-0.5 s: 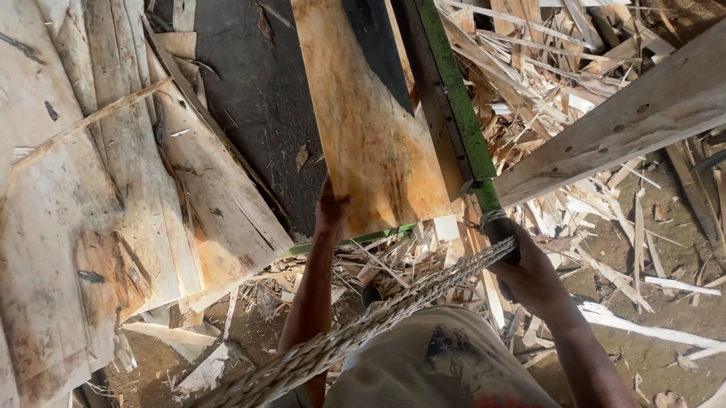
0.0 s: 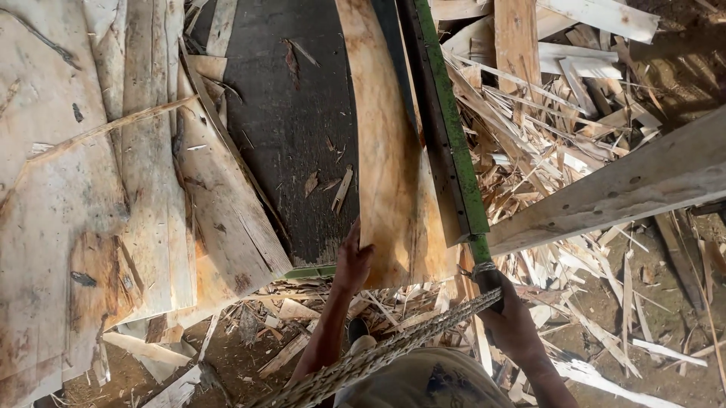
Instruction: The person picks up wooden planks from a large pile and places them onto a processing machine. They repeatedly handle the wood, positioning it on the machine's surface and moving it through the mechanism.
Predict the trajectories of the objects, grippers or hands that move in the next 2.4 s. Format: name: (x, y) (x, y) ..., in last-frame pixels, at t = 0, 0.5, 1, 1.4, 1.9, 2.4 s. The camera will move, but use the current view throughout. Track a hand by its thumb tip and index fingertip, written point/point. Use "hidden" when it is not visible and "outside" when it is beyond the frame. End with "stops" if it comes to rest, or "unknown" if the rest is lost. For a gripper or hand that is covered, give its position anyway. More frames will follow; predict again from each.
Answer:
orange-stained wood veneer sheet: (389, 164) (389, 163) (384, 146) (389, 146) (392, 142) (373, 148)
left hand: (369, 249)/(362, 211) (373, 256)/(364, 223) (380, 223)/(367, 196) (375, 214)/(365, 187) (379, 208)/(363, 181) (366, 224)/(363, 209)
right hand: (479, 305)/(489, 271) (479, 301)/(488, 270) (480, 303)/(498, 267) (487, 303)/(504, 265) (462, 308)/(476, 282) (471, 304)/(484, 280)

